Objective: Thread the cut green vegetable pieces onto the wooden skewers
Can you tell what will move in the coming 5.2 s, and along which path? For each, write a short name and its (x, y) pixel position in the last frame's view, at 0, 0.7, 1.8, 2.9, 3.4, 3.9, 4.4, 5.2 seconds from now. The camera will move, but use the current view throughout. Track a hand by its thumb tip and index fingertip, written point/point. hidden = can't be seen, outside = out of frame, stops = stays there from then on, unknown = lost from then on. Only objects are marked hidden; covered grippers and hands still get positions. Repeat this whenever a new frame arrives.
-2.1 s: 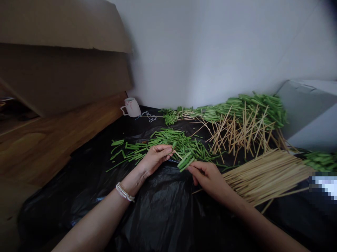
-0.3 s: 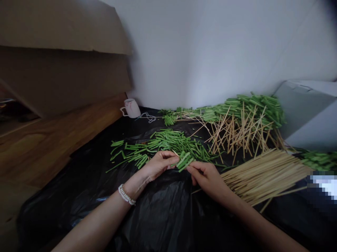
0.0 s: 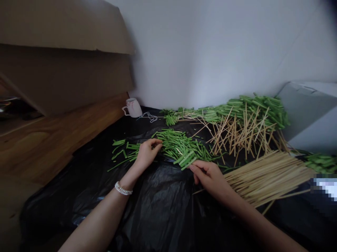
cut green vegetable piece: hidden (160, 142) (173, 147) (174, 153) (180, 159) hidden hidden hidden
cut green vegetable piece: hidden hidden hidden hidden hidden hidden (164, 150) (169, 145)
left hand: (163, 145)/(164, 143) (163, 143)/(162, 142) (173, 151)/(174, 148) (175, 153)/(173, 152) (181, 160)/(180, 159) (160, 145)/(162, 143) (165, 150)/(165, 150) (170, 147)/(171, 145)

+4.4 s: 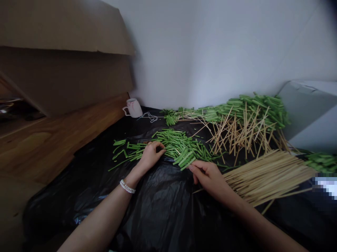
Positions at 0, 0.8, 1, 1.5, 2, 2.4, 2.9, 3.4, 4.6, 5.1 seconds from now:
cut green vegetable piece: (164, 150) (169, 145) (172, 149) (173, 150) (174, 152) (173, 152) (174, 153) (175, 156) hidden hidden
left hand: (165, 150)/(165, 150) (170, 146)/(171, 145) (172, 150)/(173, 148) (173, 152)/(173, 149) (175, 154)/(173, 152) (173, 152)/(173, 152) (174, 155)/(173, 154) (176, 157)/(175, 157) (164, 147)/(166, 148) (164, 147)/(165, 148)

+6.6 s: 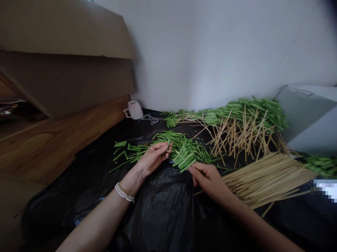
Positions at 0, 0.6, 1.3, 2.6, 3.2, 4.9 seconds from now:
wooden skewer loaded with green pieces: (186, 164) (185, 166) (185, 167) (186, 165) (187, 163) (205, 113)
cut green vegetable piece: (169, 146) (173, 151) (175, 153) (176, 154) (179, 152) hidden
left hand: (170, 147)/(172, 145) (174, 151)/(176, 150) (175, 154)/(175, 153) (176, 155)/(175, 155) (181, 160)/(180, 159) (197, 202)/(200, 187)
right hand: (189, 167)/(195, 183) (188, 170)/(195, 185) (188, 170)/(194, 185) (189, 169)/(197, 183) (189, 167)/(193, 180) (220, 125)/(216, 126)

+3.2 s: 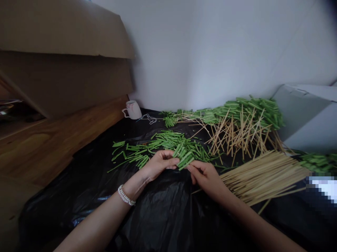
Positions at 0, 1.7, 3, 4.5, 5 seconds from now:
wooden skewer loaded with green pieces: (185, 162) (203, 113) (192, 120) hidden hidden
thin wooden skewer: hidden (217, 185) (219, 184) hidden (217, 161)
left hand: (179, 159)/(178, 158) (196, 200)/(198, 186) (196, 197)/(200, 185) (195, 186)/(196, 181) (194, 187)/(196, 181)
right hand: (187, 166)/(192, 179) (218, 124)/(214, 126) (213, 182)/(209, 187) unknown

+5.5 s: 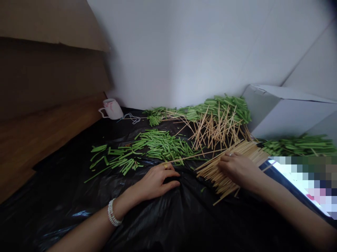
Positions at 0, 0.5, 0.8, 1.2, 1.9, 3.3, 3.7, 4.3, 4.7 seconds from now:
thin wooden skewer: (199, 155) (199, 155) (199, 155) (199, 155) (195, 158) (190, 160) (191, 161) (191, 162) (191, 166)
cut green vegetable piece: hidden hidden hidden hidden hidden (159, 147) (160, 150) (160, 150) (164, 152)
left hand: (179, 184)/(181, 177) (179, 184)/(181, 177) (179, 184)/(181, 177) (179, 185)/(182, 178) (178, 186)/(179, 183) (159, 151)/(158, 148) (160, 153)/(161, 149) (161, 154)/(161, 151) (164, 157)/(165, 154)
right hand: (225, 165)/(224, 170) (229, 165)/(229, 173) (222, 161)/(223, 167) (218, 161)/(218, 165) (179, 156)/(175, 157) (184, 158)/(173, 150) (184, 161)/(172, 152) (184, 162)/(172, 152) (181, 162)/(173, 156)

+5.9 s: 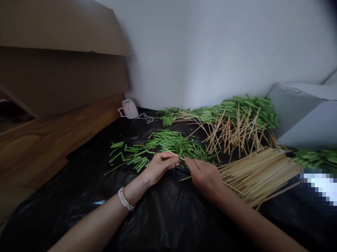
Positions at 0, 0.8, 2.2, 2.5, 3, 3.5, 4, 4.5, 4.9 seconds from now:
thin wooden skewer: (201, 170) (203, 159) (200, 162) (200, 164) (200, 162) (200, 165) (200, 165) (201, 165) (195, 168)
cut green vegetable piece: hidden hidden (167, 148) (168, 149) (169, 147) (170, 148) (171, 148) (171, 149) (177, 156)
left hand: (179, 158)/(179, 158) (167, 154)/(171, 152) (168, 148)/(169, 145) (169, 149)/(169, 146) (169, 149)/(169, 149) (170, 150)/(170, 151) (171, 151)/(171, 152) (172, 152)/(172, 153) (177, 158)/(176, 158)
right hand: (193, 165)/(186, 159) (199, 159)/(192, 153) (198, 164)/(187, 154) (197, 165)/(187, 155) (197, 163)/(188, 154) (195, 164)/(186, 157) (194, 164)/(186, 158) (195, 164)/(185, 158) (189, 164)/(181, 166)

